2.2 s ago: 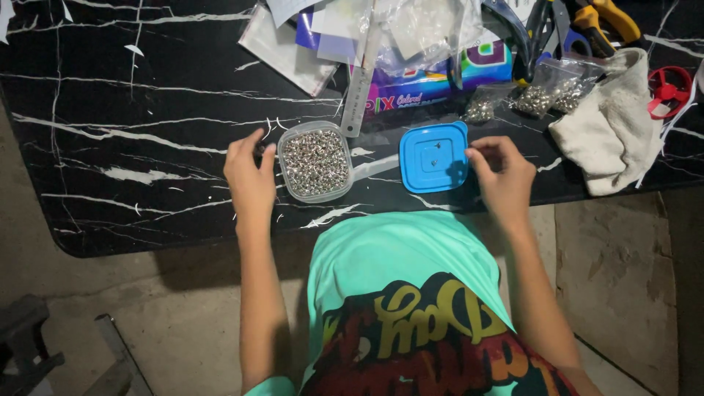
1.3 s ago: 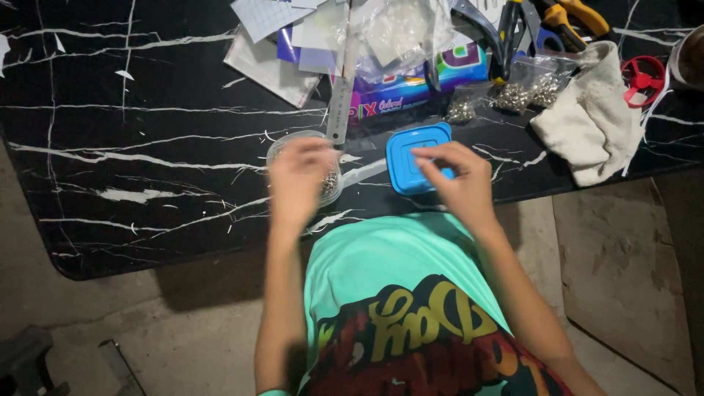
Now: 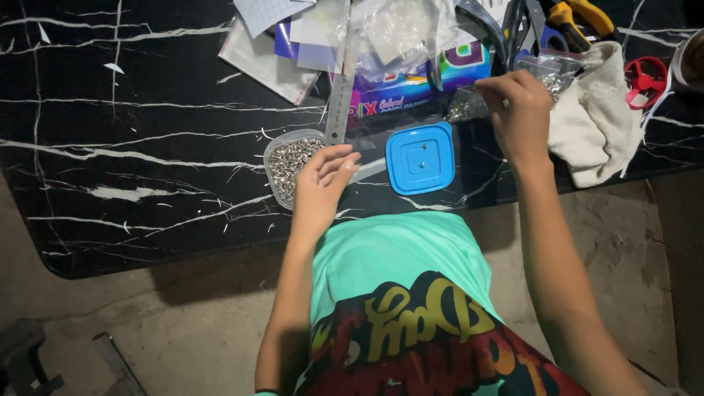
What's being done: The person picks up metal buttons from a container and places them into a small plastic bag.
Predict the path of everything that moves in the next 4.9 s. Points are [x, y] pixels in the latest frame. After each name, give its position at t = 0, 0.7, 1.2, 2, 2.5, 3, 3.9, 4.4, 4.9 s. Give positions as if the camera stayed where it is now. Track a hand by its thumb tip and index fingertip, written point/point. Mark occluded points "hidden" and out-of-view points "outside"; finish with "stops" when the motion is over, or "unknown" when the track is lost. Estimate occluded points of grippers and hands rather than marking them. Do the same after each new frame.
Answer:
small silver metal button: hidden hidden hidden hidden [362, 177] [386, 172] [427, 163] hidden hidden
left hand: [351, 165]/[350, 150] [302, 159]/[296, 143] [304, 166]/[297, 149] [304, 162]/[301, 157] [359, 177]/[350, 161] [320, 173]/[305, 160] [308, 162]/[304, 165] [380, 175]/[376, 159] [381, 174]/[379, 150]
right hand: [482, 88]/[482, 85] [505, 106]/[514, 100] [450, 162]/[436, 146] [437, 159]/[439, 144] [370, 183]/[367, 166] [424, 161]/[428, 136] [462, 141]/[465, 125] [388, 189]/[389, 167] [410, 165]/[411, 157]

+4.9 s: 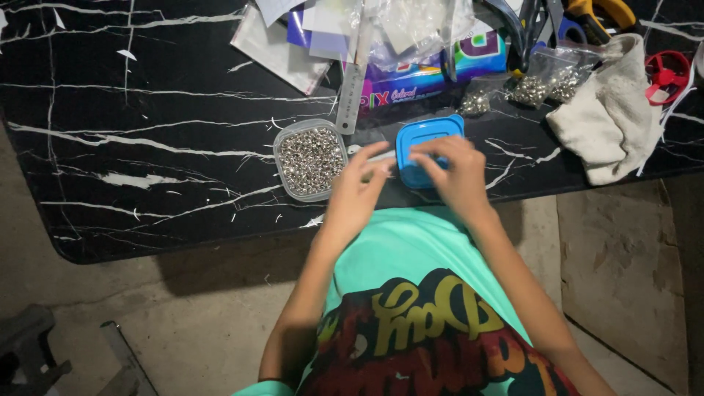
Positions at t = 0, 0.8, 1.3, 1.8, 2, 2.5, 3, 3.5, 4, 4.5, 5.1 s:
left hand: [385, 167]/[384, 143] [336, 166]/[331, 158] [333, 172]/[315, 148] [315, 160]/[310, 159] [338, 158]/[336, 152] [364, 164]/[362, 153] [324, 167]/[316, 164] [379, 177]/[374, 154] [379, 167]/[375, 145] [320, 172]/[306, 153] [321, 164]/[314, 158]
right hand: [416, 158]/[417, 150] [401, 157]/[398, 140] [424, 155]/[427, 144] [427, 146]/[430, 133] [412, 159]/[411, 141] [423, 159]/[426, 144] [441, 146]/[445, 131] [393, 190]/[393, 166] [420, 163]/[424, 152] [475, 134]/[476, 125] [472, 130]/[472, 121]

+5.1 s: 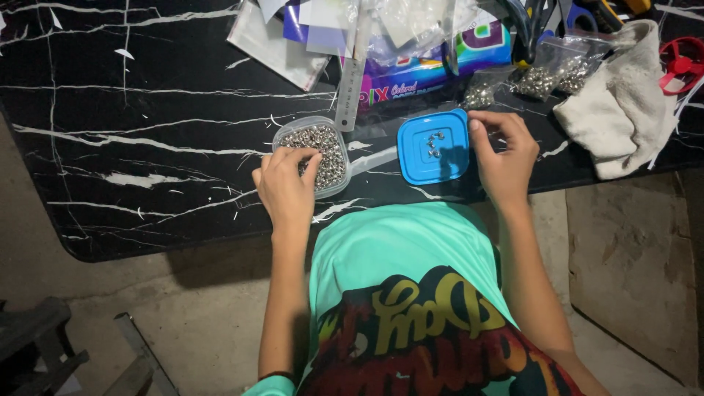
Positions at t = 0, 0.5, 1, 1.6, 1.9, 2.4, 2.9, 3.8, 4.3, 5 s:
left hand: [320, 158]/[313, 152] [324, 150]/[323, 148] [373, 165]/[368, 148] [329, 153]/[324, 147] [338, 153]/[334, 143] [379, 164]/[368, 144] [321, 159]/[311, 152] [373, 150]/[372, 136] [320, 151]/[313, 148] [365, 152]/[359, 137]
right hand: [474, 122]/[475, 112] [471, 123]/[468, 116] [406, 159]/[408, 147] [434, 146]/[434, 127] [421, 152]/[420, 135] [406, 166]/[408, 152] [455, 140]/[463, 125] [467, 134]/[467, 125] [467, 135]/[467, 126] [462, 134]/[461, 127]

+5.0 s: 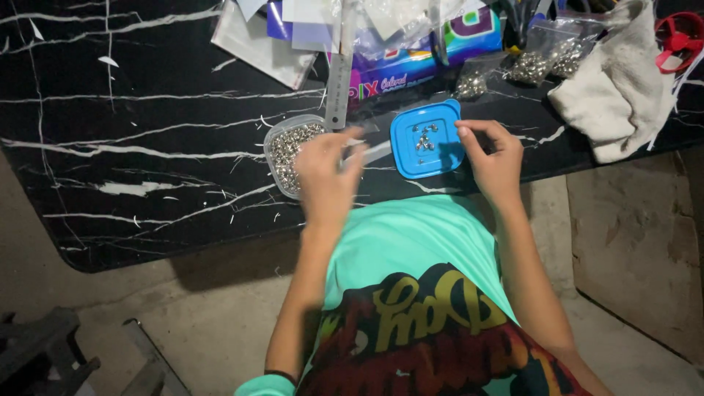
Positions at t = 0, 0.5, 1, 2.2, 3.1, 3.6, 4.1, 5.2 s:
left hand: [363, 150]/[357, 134] [327, 147]/[321, 141] [355, 153]/[340, 129] [269, 145]/[272, 154] [362, 131]/[399, 118] [353, 131]/[385, 117] [357, 125]/[404, 121] [370, 129]/[410, 130]
right hand: [461, 130]/[460, 123] [453, 131]/[452, 125] [434, 139]/[422, 128] [422, 136]/[415, 127] [390, 159]/[397, 148] [434, 137]/[437, 134] [412, 153]/[415, 138] [402, 152]/[409, 135]

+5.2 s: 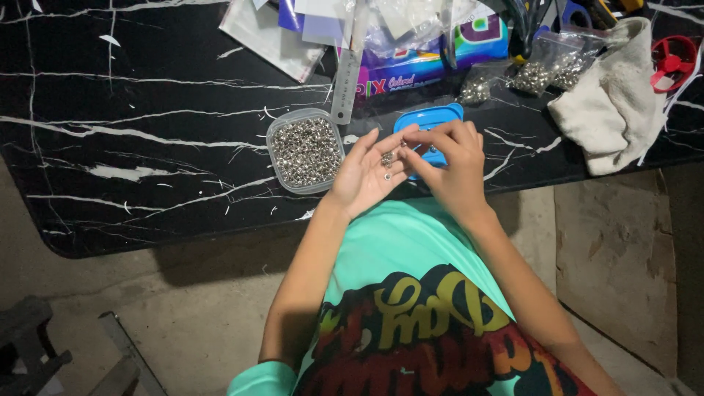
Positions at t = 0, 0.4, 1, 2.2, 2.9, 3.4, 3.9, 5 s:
handful of small silver metal buttons: [387, 160] [374, 158] [377, 164] [367, 160] stops
left hand: [372, 131]/[412, 132] [367, 129]/[404, 124] [381, 140]/[405, 121] [358, 127]/[398, 119] stops
right hand: [405, 154]/[412, 137] [439, 135]/[443, 124] [455, 134]/[459, 120] [450, 132]/[450, 124] [458, 125]/[457, 126] [471, 127]/[464, 116] [469, 133]/[472, 118] [467, 128]/[472, 118]

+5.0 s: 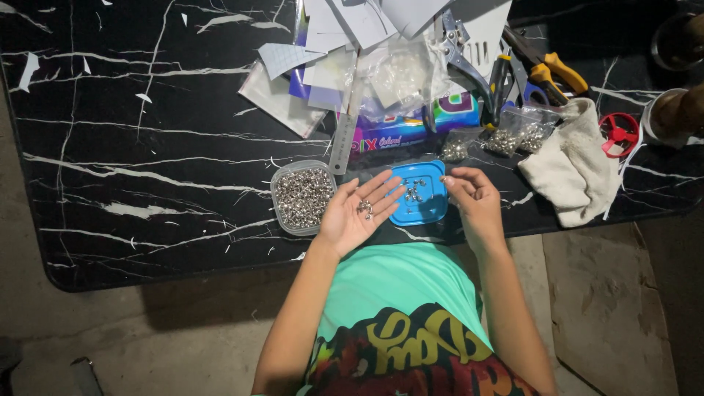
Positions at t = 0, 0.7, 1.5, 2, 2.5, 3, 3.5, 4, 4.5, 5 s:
handful of small silver metal buttons: [364, 208] [363, 207] [370, 200] [376, 199] [367, 199] [373, 198] [372, 197] [366, 201] [366, 200] [374, 203]
left hand: [356, 180]/[390, 174] [354, 178]/[387, 171] [357, 173]/[394, 168] [364, 172]/[402, 166] [356, 172]/[392, 165] [366, 173]/[397, 163] [361, 172]/[397, 162] [372, 189]/[386, 159] [360, 180]/[391, 165] [340, 169]/[401, 167]
right hand: [449, 182]/[453, 173] [446, 180]/[450, 172] [419, 194]/[425, 183] [391, 209]/[396, 199] [441, 194]/[445, 187] [436, 188]/[442, 185] [385, 210]/[391, 200] [446, 182]/[448, 174] [436, 188]/[439, 181] [387, 212]/[392, 197]

